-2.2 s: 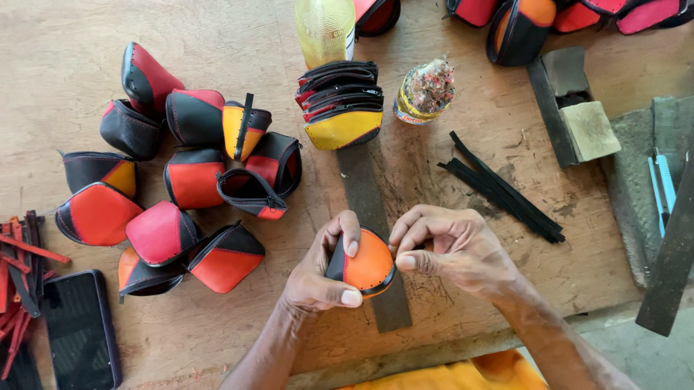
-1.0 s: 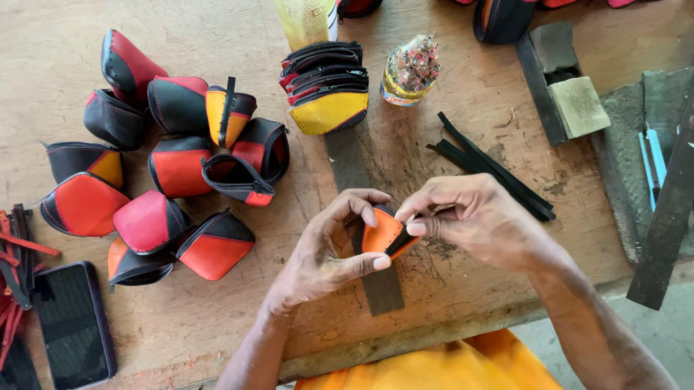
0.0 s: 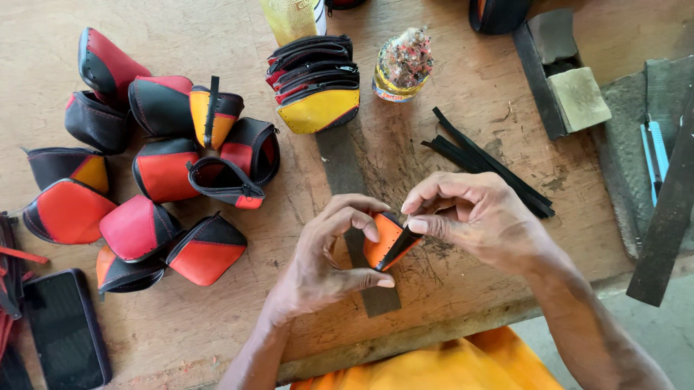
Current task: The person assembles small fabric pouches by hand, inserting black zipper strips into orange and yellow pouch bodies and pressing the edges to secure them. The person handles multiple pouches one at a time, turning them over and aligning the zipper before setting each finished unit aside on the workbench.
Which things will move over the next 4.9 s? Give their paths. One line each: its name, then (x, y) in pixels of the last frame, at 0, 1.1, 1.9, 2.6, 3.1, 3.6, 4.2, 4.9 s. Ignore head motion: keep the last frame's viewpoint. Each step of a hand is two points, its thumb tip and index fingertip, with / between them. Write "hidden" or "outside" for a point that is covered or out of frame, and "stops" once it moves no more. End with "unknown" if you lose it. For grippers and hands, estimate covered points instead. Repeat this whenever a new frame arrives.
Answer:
orange and black zipper pouch: (390, 242) (390, 248) (393, 251) (388, 240) (430, 208) (451, 211) (448, 220) (416, 170)
left hand: (394, 289)/(373, 238) (391, 285)/(370, 240) (392, 288)/(370, 245) (390, 285)/(374, 216) (420, 213)/(431, 180) (389, 214)/(385, 193) (377, 215)/(369, 206) (374, 211)/(369, 203)
right hand: (416, 228)/(410, 213) (420, 234)/(419, 215) (407, 233)/(403, 219) (411, 256)/(405, 229) (416, 253)/(424, 228) (420, 264)/(430, 213) (423, 267)/(438, 222) (407, 203)/(427, 206)

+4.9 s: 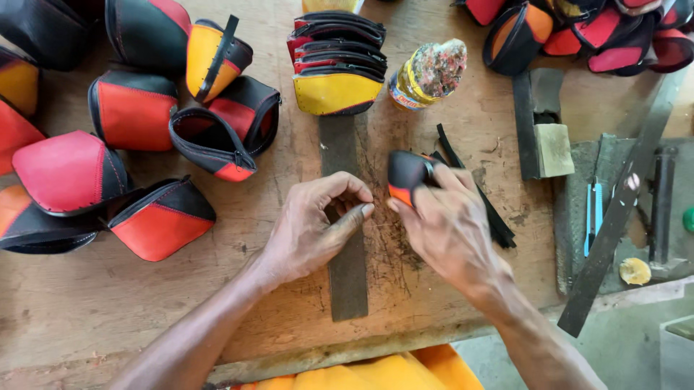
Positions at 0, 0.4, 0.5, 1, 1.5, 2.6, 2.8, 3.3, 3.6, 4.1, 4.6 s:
orange and black zipper pouch: (410, 178) (381, 171) (382, 169) (422, 220) (435, 210) (389, 183) (391, 182) (368, 235) (365, 234) (411, 202) (383, 209)
left hand: (368, 210)/(364, 201) (360, 204)/(354, 197) (355, 199)/(347, 186) (359, 241)/(383, 216) (370, 232)/(374, 208) (345, 205)/(345, 179) (349, 203)/(341, 174) (372, 230)/(364, 190) (376, 242)/(364, 198) (377, 251)/(371, 184) (373, 231)/(373, 187)
right hand: (395, 208)/(413, 215) (388, 196)/(380, 183) (391, 195)/(373, 181) (408, 245)/(415, 224) (423, 235)/(429, 223) (394, 207)/(398, 194) (380, 204)/(378, 183) (392, 217)/(401, 180) (391, 204)/(398, 200) (411, 199)/(385, 210) (375, 205)/(422, 149)

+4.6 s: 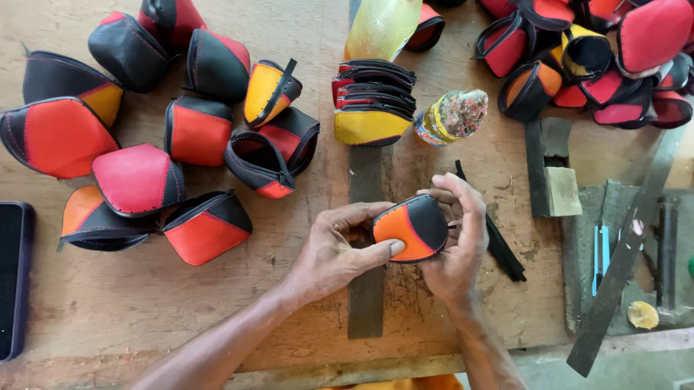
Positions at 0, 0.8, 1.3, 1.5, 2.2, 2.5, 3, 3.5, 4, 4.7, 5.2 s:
orange and black zipper pouch: (411, 229) (411, 243) (402, 234) (399, 234) (385, 246) (381, 247) (405, 241) (122, 108) stops
yellow and black zipper pouch: (371, 128) (371, 128) (371, 128) (371, 128) (371, 128) (371, 128) (371, 128) (371, 128) (356, 148) (364, 211) (373, 224)
left hand: (398, 249)/(397, 210) (405, 266)/(404, 210) (404, 260)/(408, 196) (399, 251)/(396, 196) (399, 233)/(397, 212) (395, 227)/(397, 214) (344, 187)/(378, 192) (345, 193)/(375, 199) (360, 219)/(375, 207) (374, 212)/(375, 189) (390, 238)/(389, 201)
right hand: (401, 226)/(446, 180) (403, 225)/(421, 200) (423, 227)/(436, 204) (425, 226)/(431, 208) (418, 214)/(415, 211) (418, 215)/(416, 213) (420, 237)/(415, 204) (366, 166)/(366, 111) (360, 168)/(366, 127) (396, 231)/(399, 201) (416, 233)/(423, 219)

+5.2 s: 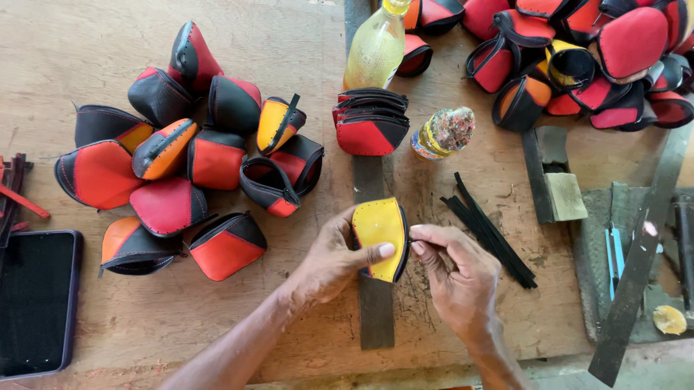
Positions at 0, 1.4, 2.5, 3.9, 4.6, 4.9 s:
yellow and black zipper pouch: (381, 238) (396, 247) (378, 251) (382, 262) (385, 265) (381, 268)
left hand: (391, 248)/(391, 215) (382, 247)/(382, 231) (372, 228)/(372, 224) (382, 253)/(376, 236) (391, 258)/(383, 240) (384, 241)/(384, 240)
right hand: (415, 241)/(420, 228) (411, 232)/(394, 224) (400, 260)/(391, 229) (394, 255)/(398, 251) stops

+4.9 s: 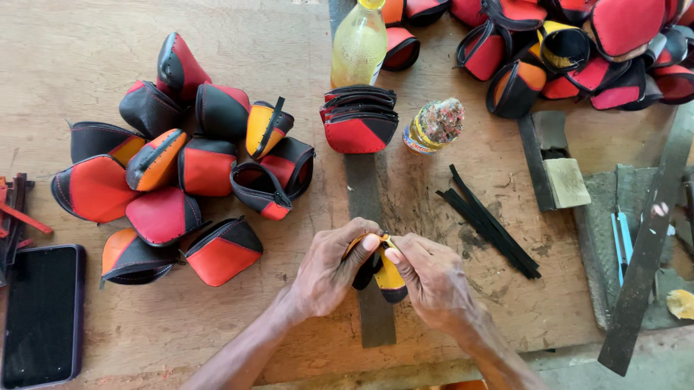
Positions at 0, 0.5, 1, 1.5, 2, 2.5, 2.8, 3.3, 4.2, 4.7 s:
yellow and black zipper pouch: (382, 265) (373, 261) (375, 226) (375, 212) (365, 205) (370, 218) (369, 220) (363, 212) (368, 229) (373, 235)
left hand: (375, 240)/(377, 238) (367, 227)/(374, 235) (369, 225)/(333, 184) (365, 240)/(362, 198) (372, 245)/(369, 209) (368, 236)/(358, 216) (366, 234)/(361, 217) (367, 238)/(360, 217) (361, 225)/(360, 210) (365, 233)/(366, 220)
right hand: (390, 250)/(389, 246) (392, 255)/(392, 249) (388, 248)/(396, 229) (389, 248)/(389, 230) (385, 238)/(394, 208) (382, 244)/(393, 206) (387, 233)/(396, 211) (387, 227)/(391, 214) (381, 238)/(384, 225) (386, 230)/(383, 223)

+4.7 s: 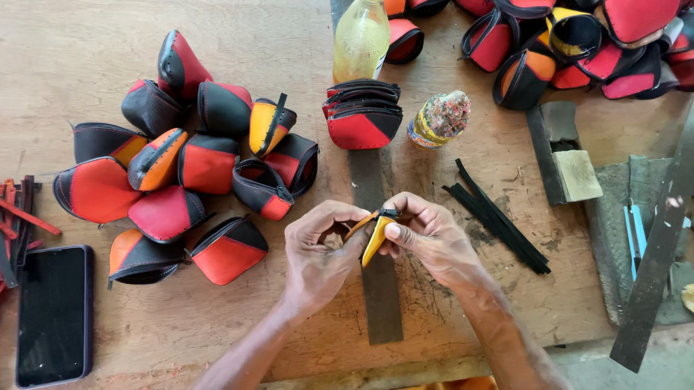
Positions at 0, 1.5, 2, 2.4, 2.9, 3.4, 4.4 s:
yellow and black zipper pouch: (374, 233) (386, 274) (383, 267) (382, 266) (383, 268) (382, 268) (388, 267)
left hand: (366, 231)/(367, 218) (375, 259)/(365, 242) (375, 251)/(381, 236) (377, 254)/(379, 238) (379, 254)/(372, 239) (380, 257)/(367, 242) (382, 262)/(365, 232)
right hand: (388, 227)/(384, 221) (400, 265)/(397, 256) (397, 257)/(391, 248) (395, 255)/(391, 249) (394, 257)/(395, 253) (391, 264)/(400, 256) (396, 260)/(398, 258)

